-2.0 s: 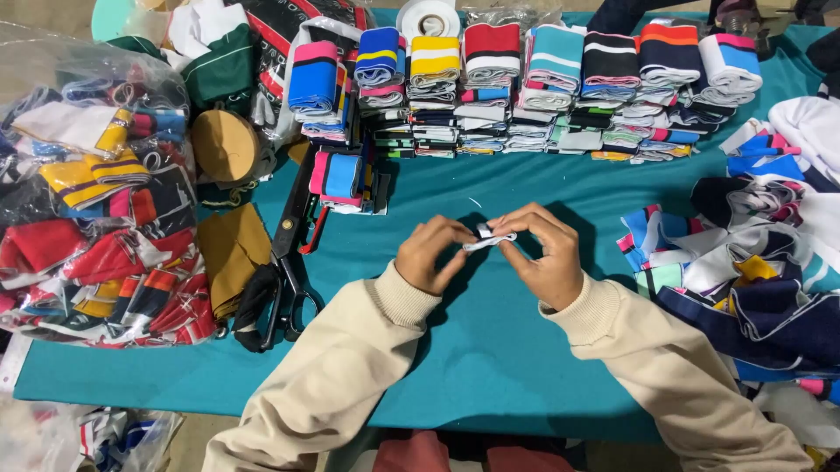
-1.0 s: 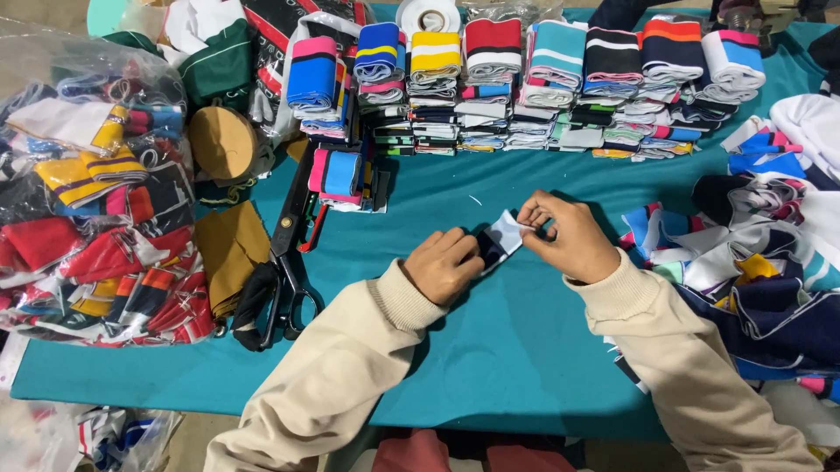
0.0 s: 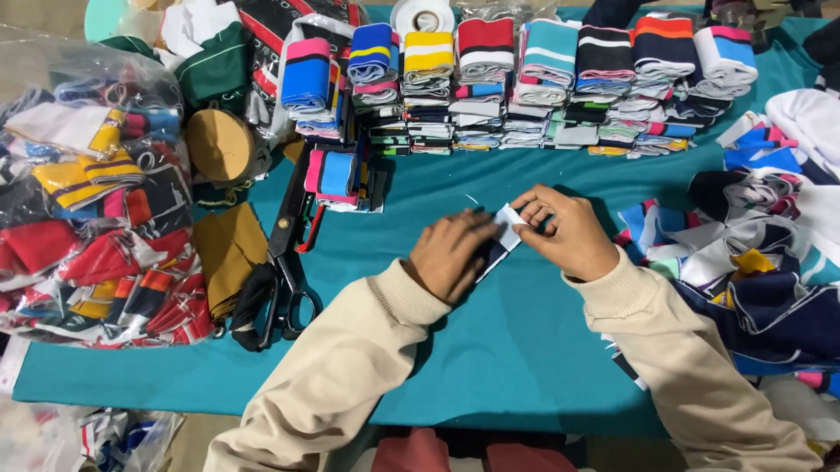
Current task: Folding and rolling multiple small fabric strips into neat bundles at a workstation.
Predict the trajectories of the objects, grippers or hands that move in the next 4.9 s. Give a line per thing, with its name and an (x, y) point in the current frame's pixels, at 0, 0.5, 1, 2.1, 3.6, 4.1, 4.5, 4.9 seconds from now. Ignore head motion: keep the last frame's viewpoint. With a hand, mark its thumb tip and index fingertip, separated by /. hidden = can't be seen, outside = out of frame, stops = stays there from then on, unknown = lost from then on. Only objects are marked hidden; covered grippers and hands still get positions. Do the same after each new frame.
navy and white fabric strip: (499, 239) (473, 261) (472, 255) (356, 184) (333, 172) stops
long blue, black and pink striped strip with white back: hidden hidden hidden hidden hidden (507, 259) (515, 233) (521, 226)
blue, black and pink striped strip: (646, 228) (646, 228) (646, 228) (646, 228) (635, 242) (560, 226) (557, 213) (551, 203)
left hand: (481, 257)/(497, 227) (456, 250)/(459, 253) (474, 263)/(456, 249) (348, 194)/(345, 193) (365, 195)/(346, 157) (502, 284)/(495, 234) (493, 257)/(490, 238) (500, 251)/(494, 246)
right hand: (521, 226)/(516, 209) (484, 261)/(479, 249) (484, 250)/(480, 246) (487, 234)/(486, 233) (641, 234)/(647, 227) (581, 217)/(579, 208) (580, 175)/(596, 148) (557, 240)/(558, 196)

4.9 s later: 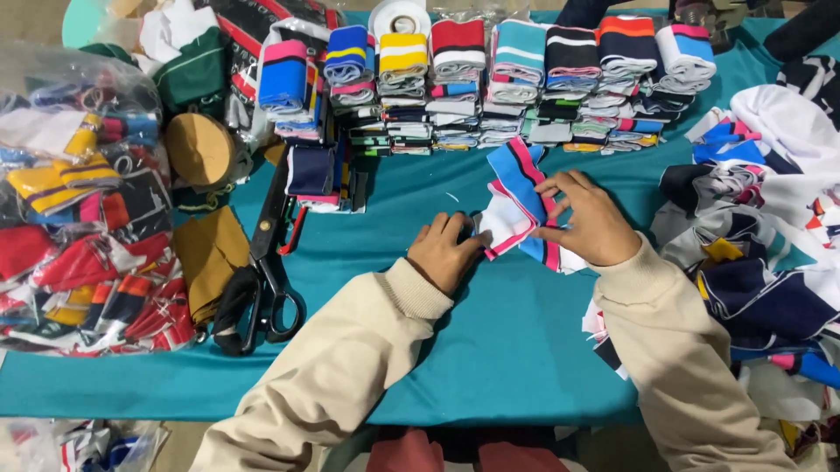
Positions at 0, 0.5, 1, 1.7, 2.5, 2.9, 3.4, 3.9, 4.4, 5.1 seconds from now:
long blue, black and pink striped strip with white back: (501, 223) (488, 226) (465, 239) (480, 239) (445, 226) (469, 230) (458, 227) (463, 221) (465, 224) (455, 223)
blue, black and pink striped strip: (529, 199) (530, 208) (598, 189) stops
left hand: (481, 248)/(476, 244) (466, 248)/(443, 246) (439, 221)/(425, 196) (449, 230)/(470, 274) (417, 146)/(420, 153) (444, 217)/(440, 279) (453, 212)/(481, 208) (467, 204)/(483, 230) (469, 230)/(466, 249) (451, 218)/(465, 221)
right hand: (536, 236)/(536, 192) (543, 223)/(540, 194) (506, 223)/(504, 213) (476, 260)/(475, 254) (476, 295)/(452, 290) (482, 278)/(476, 259) (460, 286)/(443, 275) (458, 248)/(466, 255) (468, 241)/(478, 233) (475, 237)/(461, 242)

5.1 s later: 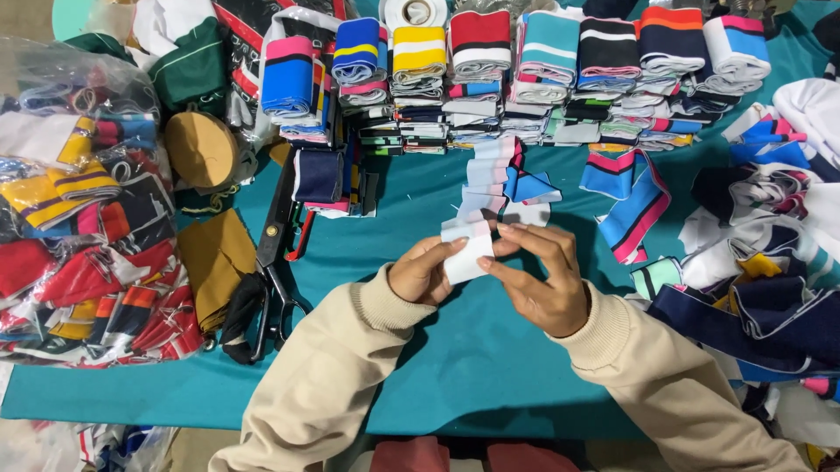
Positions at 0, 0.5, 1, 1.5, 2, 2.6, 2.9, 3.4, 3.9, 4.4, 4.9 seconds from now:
left hand: (470, 232)/(485, 235) (479, 246)/(486, 261) (468, 214)/(486, 233) (494, 253)/(500, 247) (481, 233)/(487, 233) (465, 233)/(477, 227) (477, 232)/(489, 231) (472, 228)/(492, 235) (502, 260)/(508, 247) (481, 238)/(489, 220) (481, 238)/(489, 222)
right hand: (497, 256)/(482, 262) (487, 271)/(472, 277) (488, 283)/(470, 284) (494, 257)/(495, 224) (490, 254)/(499, 235) (500, 253)/(497, 244) (489, 263)/(474, 271) (489, 274)/(476, 278) (507, 246)/(502, 234) (500, 247)/(512, 231) (492, 251)/(501, 236)

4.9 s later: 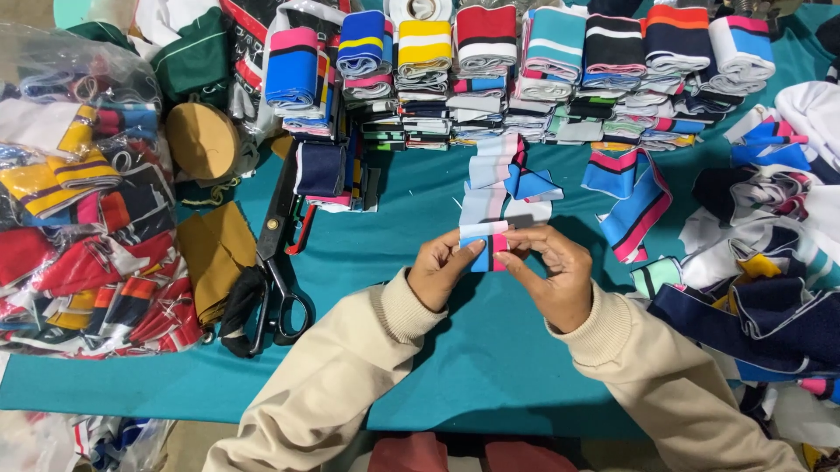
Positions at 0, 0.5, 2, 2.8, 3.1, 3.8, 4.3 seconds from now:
left hand: (483, 238)/(492, 221) (473, 231)/(480, 228) (482, 238)/(501, 234) (472, 229)/(482, 227) (484, 239)/(492, 242) (474, 231)/(489, 231) (481, 245)/(487, 226)
right hand: (494, 250)/(503, 235) (499, 252)/(497, 240) (497, 253)/(493, 226) (498, 254)/(483, 251) (488, 273)/(476, 278) (501, 248)/(493, 228) (512, 241)/(518, 226)

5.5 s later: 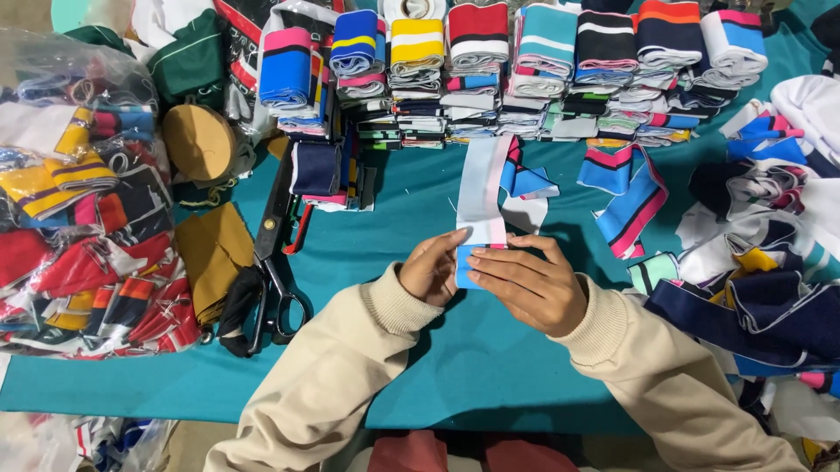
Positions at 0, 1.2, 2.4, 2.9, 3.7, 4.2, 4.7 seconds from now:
left hand: (470, 232)/(481, 233) (471, 232)/(479, 223) (475, 238)/(485, 248) (486, 248)/(493, 236) (481, 243)/(488, 237) (480, 231)/(499, 234) (490, 259)/(496, 245)
right hand: (483, 271)/(470, 278) (516, 236)/(508, 230) (508, 246)/(494, 244) (506, 238)/(509, 233) (493, 259)/(478, 267) (482, 295)/(462, 296) (492, 257)/(488, 235)

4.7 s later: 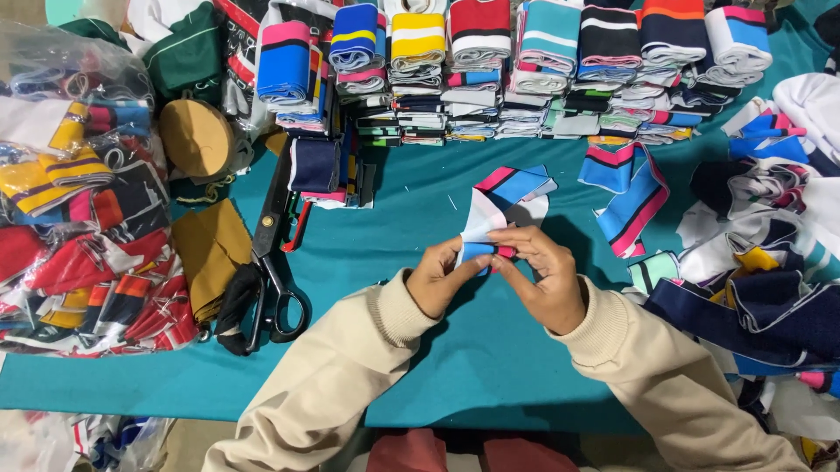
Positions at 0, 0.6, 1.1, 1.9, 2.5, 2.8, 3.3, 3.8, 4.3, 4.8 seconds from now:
left hand: (490, 257)/(497, 243) (480, 233)/(480, 234) (479, 249)/(479, 252) (477, 236)/(487, 220) (476, 244)/(476, 220) (478, 236)/(481, 217) (460, 243)/(471, 236) (463, 231)/(472, 222) (466, 227)/(469, 213) (467, 238)/(471, 222)
right hand: (492, 255)/(489, 233) (496, 244)/(496, 235) (494, 265)/(470, 273) (500, 250)/(491, 238) (511, 233)/(511, 223) (502, 253)/(480, 251) (487, 270)/(473, 281) (490, 261)/(488, 242) (499, 246)/(503, 223) (484, 261)/(465, 268)

